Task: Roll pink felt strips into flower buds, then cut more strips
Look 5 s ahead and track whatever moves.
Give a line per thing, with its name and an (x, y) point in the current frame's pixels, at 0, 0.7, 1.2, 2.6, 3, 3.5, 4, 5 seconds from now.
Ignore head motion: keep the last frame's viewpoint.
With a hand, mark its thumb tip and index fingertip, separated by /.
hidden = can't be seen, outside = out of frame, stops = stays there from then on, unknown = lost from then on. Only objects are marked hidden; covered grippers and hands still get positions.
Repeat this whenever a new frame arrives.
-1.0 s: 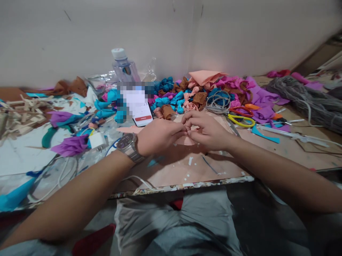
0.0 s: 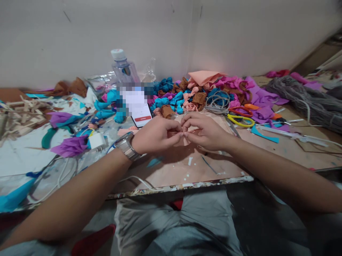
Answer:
pale pink felt strip: (183, 139) (182, 139) (181, 139) (175, 137) (177, 138) (180, 136) (183, 135) (184, 136)
left hand: (183, 136)/(179, 139) (183, 138)/(179, 140) (183, 136)/(175, 142) (181, 131)/(182, 138) (179, 130)/(181, 137) (180, 130)/(178, 137) (181, 133)/(176, 138) (184, 132)/(179, 137)
right hand: (186, 134)/(187, 137) (186, 135)/(187, 138) (185, 134)/(188, 137) (186, 132)/(183, 135) (185, 131)/(183, 133) (185, 130)/(183, 130) (186, 130)/(186, 134) (186, 129)/(187, 133)

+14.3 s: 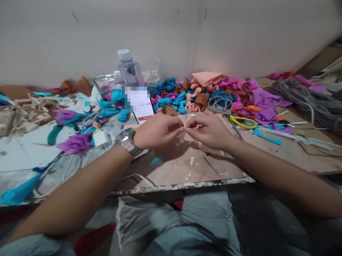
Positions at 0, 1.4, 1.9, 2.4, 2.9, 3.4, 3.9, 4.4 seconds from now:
pale pink felt strip: (184, 134) (175, 139) (178, 138) (186, 136) (188, 134) (187, 134) (184, 124) (168, 122)
left hand: (185, 131)/(182, 132) (184, 131)/(182, 139) (184, 133)/(180, 139) (184, 133)/(182, 136) (185, 131)/(182, 134) (189, 133)/(183, 136) (191, 131)/(179, 136) (199, 127)/(189, 145)
right hand: (187, 129)/(187, 132) (187, 133)/(183, 134) (188, 133)/(188, 134) (190, 131)/(190, 135) (193, 130)/(192, 134) (189, 129)/(189, 132) (190, 118)/(192, 122) (190, 121)/(191, 125)

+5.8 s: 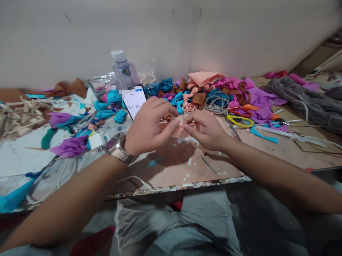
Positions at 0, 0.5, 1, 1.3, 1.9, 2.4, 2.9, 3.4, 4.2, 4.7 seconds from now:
pale pink felt strip: (181, 130) (182, 134) (183, 134) (182, 134) (182, 135) (178, 139) (176, 140) (174, 141) (185, 138) (185, 135)
left hand: (180, 123)/(180, 123) (181, 128)/(180, 133) (183, 131)/(181, 134) (181, 129)/(178, 135) (182, 132)/(179, 137) (182, 137)/(176, 142) (178, 138)/(176, 144) (181, 133)/(178, 141) (181, 135)/(176, 139) (181, 131)/(177, 134)
right hand: (183, 126)/(185, 128) (183, 129)/(184, 131) (185, 128)/(186, 132) (186, 130)/(184, 130) (187, 130)/(188, 133) (183, 132)/(183, 132) (183, 135)/(180, 136) (182, 134)/(182, 134) (188, 132)/(187, 135) (187, 129)/(187, 133)

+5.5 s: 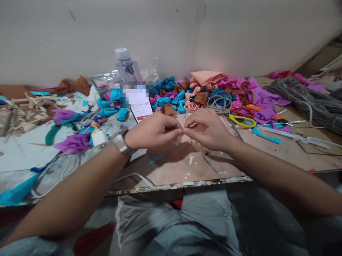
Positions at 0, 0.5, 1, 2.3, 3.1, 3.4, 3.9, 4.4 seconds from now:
pale pink felt strip: (183, 137) (178, 138) (177, 138) (185, 138) (186, 134) (185, 133) (181, 128) (177, 128)
left hand: (183, 133)/(178, 139) (182, 138)/(174, 143) (183, 137)/(177, 143) (182, 135)/(178, 141) (185, 132)/(181, 136) (184, 132)/(180, 136) (175, 127)/(174, 130) (172, 130)/(168, 131)
right hand: (183, 130)/(186, 131) (182, 133)/(184, 135) (182, 133)/(182, 133) (187, 132)/(186, 135) (185, 128)/(186, 131) (186, 127)/(187, 131) (188, 124)/(189, 127) (187, 124)/(188, 126)

